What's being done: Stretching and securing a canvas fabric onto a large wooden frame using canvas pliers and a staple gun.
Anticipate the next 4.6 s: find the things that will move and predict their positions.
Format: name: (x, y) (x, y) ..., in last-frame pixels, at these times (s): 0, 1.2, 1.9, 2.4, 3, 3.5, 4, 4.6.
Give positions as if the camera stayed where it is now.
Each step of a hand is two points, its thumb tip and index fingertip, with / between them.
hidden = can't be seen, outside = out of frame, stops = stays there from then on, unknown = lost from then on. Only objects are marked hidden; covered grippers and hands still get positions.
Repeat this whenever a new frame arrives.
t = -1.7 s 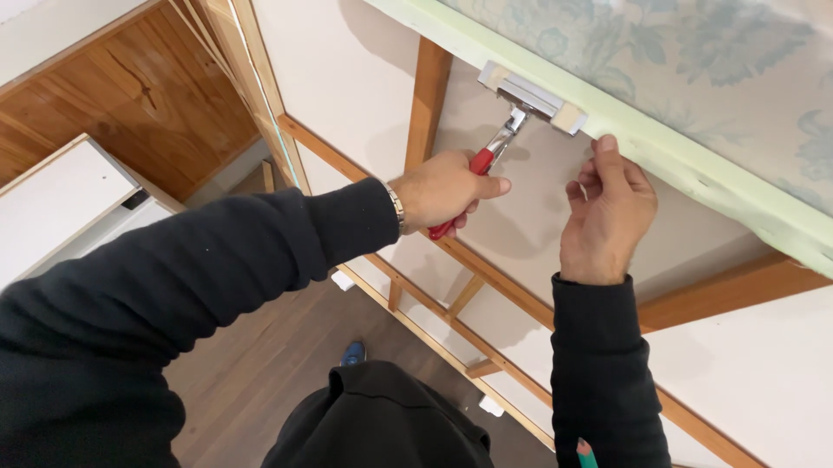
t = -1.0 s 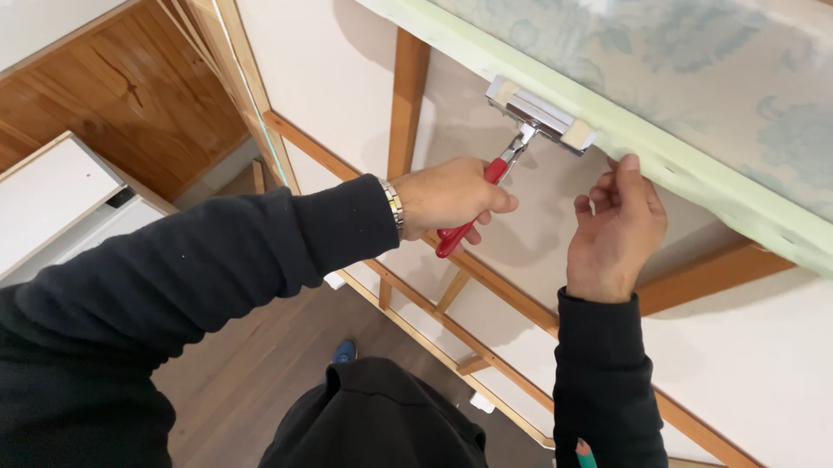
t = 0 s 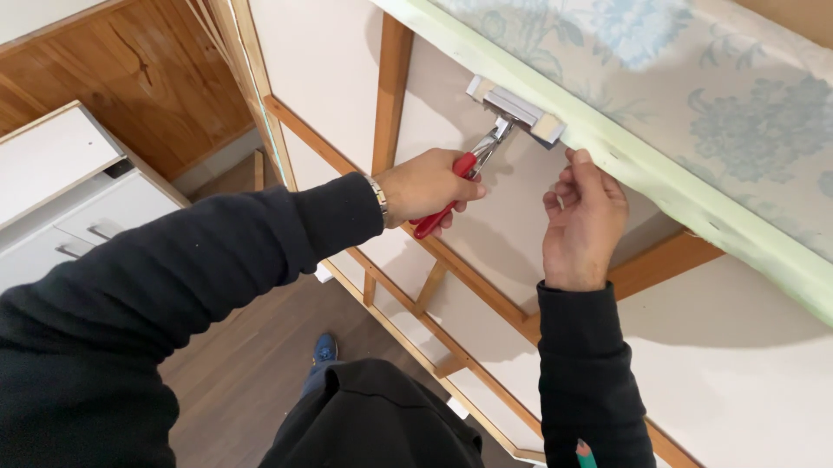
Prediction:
left hand: (483, 191)/(475, 192) (487, 207)/(481, 205) (488, 206)/(478, 205) (489, 203)/(480, 193) (500, 177)/(469, 199) (489, 174)/(459, 196) (493, 175)/(464, 195) (494, 175)/(467, 192)
right hand: (583, 156)/(572, 155) (566, 162)/(574, 155) (570, 165)/(576, 162) (569, 166)/(577, 161) (564, 184)/(569, 163) (763, 243)/(764, 235) (681, 154)/(687, 149) (711, 167)/(715, 161)

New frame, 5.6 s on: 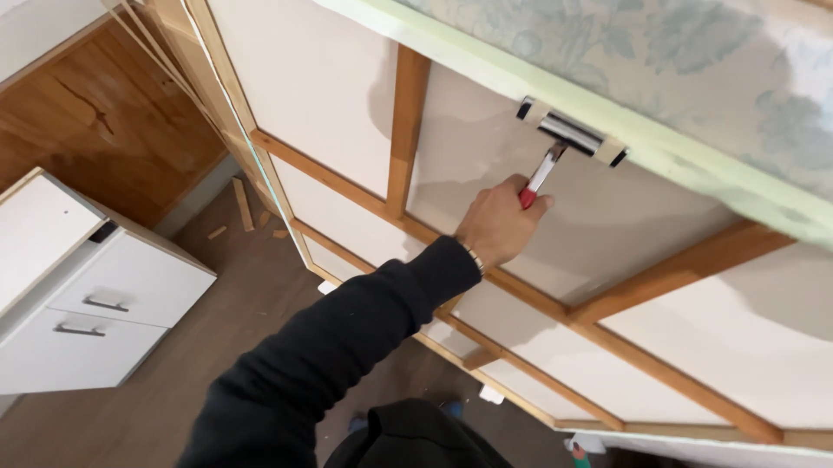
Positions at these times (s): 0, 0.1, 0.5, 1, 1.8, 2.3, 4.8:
red-handled canvas pliers: (549, 161) (554, 160) (561, 161) (561, 171) (564, 165) (565, 167) (581, 167)
orange and metal staple gun: hidden hidden (485, 460) (495, 465) outside (511, 467) (757, 100)
left hand: (550, 198)/(525, 207) (553, 199)/(528, 207) (558, 200)/(538, 205) (558, 206)/(538, 206) (560, 205)/(543, 208) (559, 207)/(541, 210) (577, 204)/(557, 210)

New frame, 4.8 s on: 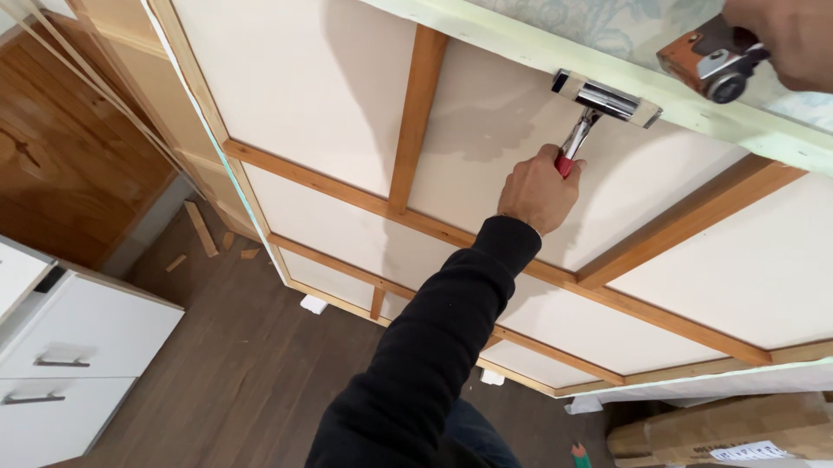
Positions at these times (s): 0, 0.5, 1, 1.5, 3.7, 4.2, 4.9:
red-handled canvas pliers: (581, 130) (585, 123) (582, 117) (582, 110) (504, 160) (488, 130) (505, 87)
orange and metal staple gun: (711, 60) (679, 65) (683, 61) (683, 57) hidden (582, 394) (537, 413)
left hand: (582, 164)/(561, 173) (580, 158)/(560, 160) (578, 152)/(561, 156) (581, 150)/(560, 157) (513, 192)/(494, 207) (507, 159)/(486, 181) (525, 113)/(502, 139)
right hand: (798, 52)/(777, 43) (694, 38)/(689, 32) (688, 32)/(684, 20) (684, 33)/(692, 15) unknown

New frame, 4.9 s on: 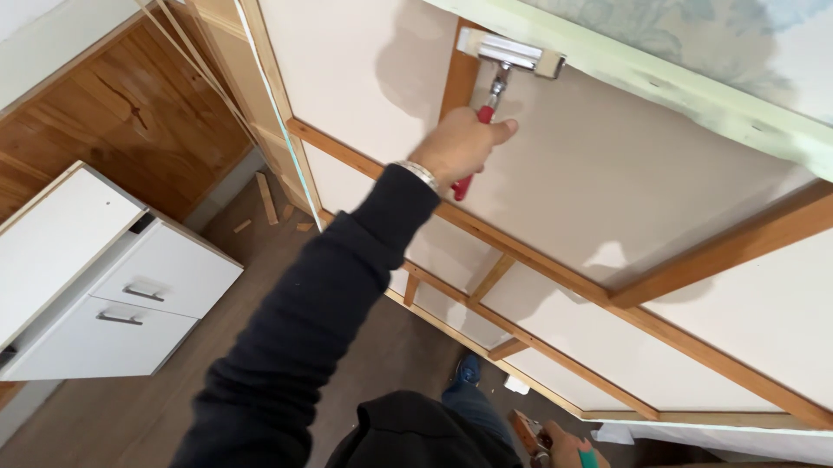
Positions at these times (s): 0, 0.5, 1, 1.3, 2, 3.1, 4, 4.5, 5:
red-handled canvas pliers: (496, 92) (510, 87) (524, 90) (531, 96) (535, 168) (481, 201) (451, 293) (504, 198) (504, 190)
orange and metal staple gun: (531, 439) (519, 431) (508, 429) (507, 432) hidden hidden hidden hidden hidden
left hand: (515, 122)/(491, 147) (535, 114)/(514, 130) (527, 130)/(510, 138) (529, 134)/(512, 141) (529, 212)/(510, 219) (493, 234)/(488, 209) (438, 36)/(455, 59) (439, 45)/(458, 67) (442, 20)/(461, 51)
right hand: (538, 449)/(542, 433) (536, 436)/(530, 423) (523, 430)/(520, 420) (523, 433)/(519, 426) unknown

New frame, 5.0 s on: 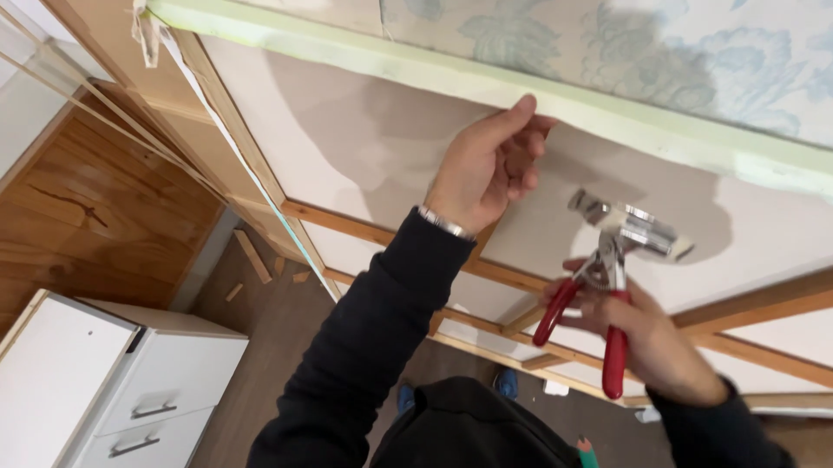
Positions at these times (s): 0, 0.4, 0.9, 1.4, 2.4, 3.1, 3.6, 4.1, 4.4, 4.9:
red-handled canvas pliers: (608, 264) (563, 223) (532, 207) (583, 210) (632, 191) (635, 197) (656, 195) (656, 196) (651, 201) (658, 200)
left hand: (523, 102)/(546, 130) (494, 69)/(501, 118) (480, 72)/(514, 106) (472, 73)/(502, 103) (473, 82)/(503, 110) (534, 207)/(544, 255) (691, 295)/(633, 274) (657, 298)/(620, 230) (663, 298)/(619, 231) (666, 292)/(628, 215)
right hand: (595, 312)/(566, 271) (555, 270)/(532, 242) (524, 246)/(526, 226) (592, 223)/(557, 227) (632, 191)/(594, 218) (630, 206)/(604, 230) (643, 199)/(609, 236) (801, 172)/(760, 187) (785, 174)/(760, 189) (770, 171)/(751, 176)

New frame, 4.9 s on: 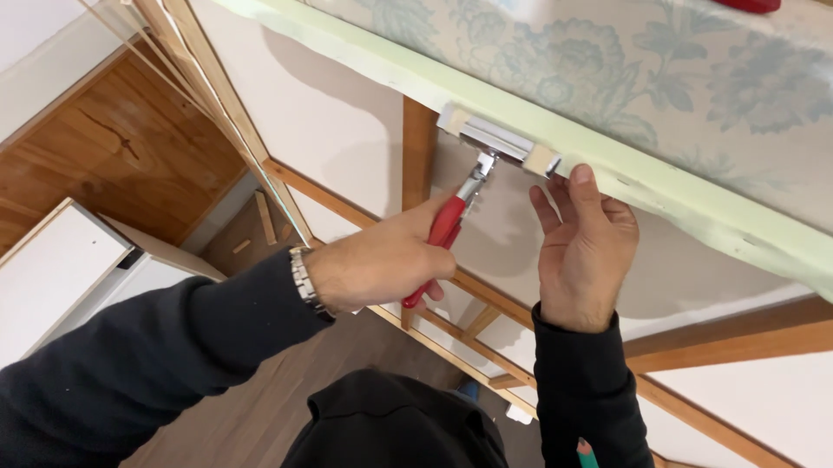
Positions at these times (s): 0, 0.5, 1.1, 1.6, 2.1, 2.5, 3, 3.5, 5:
red-handled canvas pliers: (476, 178) (495, 179) (501, 181) (500, 171) (505, 171) (491, 175) (475, 180) (480, 185) (494, 193)
left hand: (452, 260)/(465, 194) (471, 262)/(482, 192) (508, 226)/(478, 259) (506, 224)/(481, 249) (506, 221)/(472, 263) (494, 230)/(472, 251) (474, 227)/(459, 237) (478, 227)/(462, 231) (495, 234)/(482, 236)
right hand: (588, 172)/(577, 176) (609, 177)/(592, 181) (610, 174)/(599, 165) (611, 164)/(599, 151) (610, 166)/(602, 149) (605, 166)/(595, 156) (581, 169)/(578, 157) (583, 174)/(577, 171) (606, 180)/(596, 189)

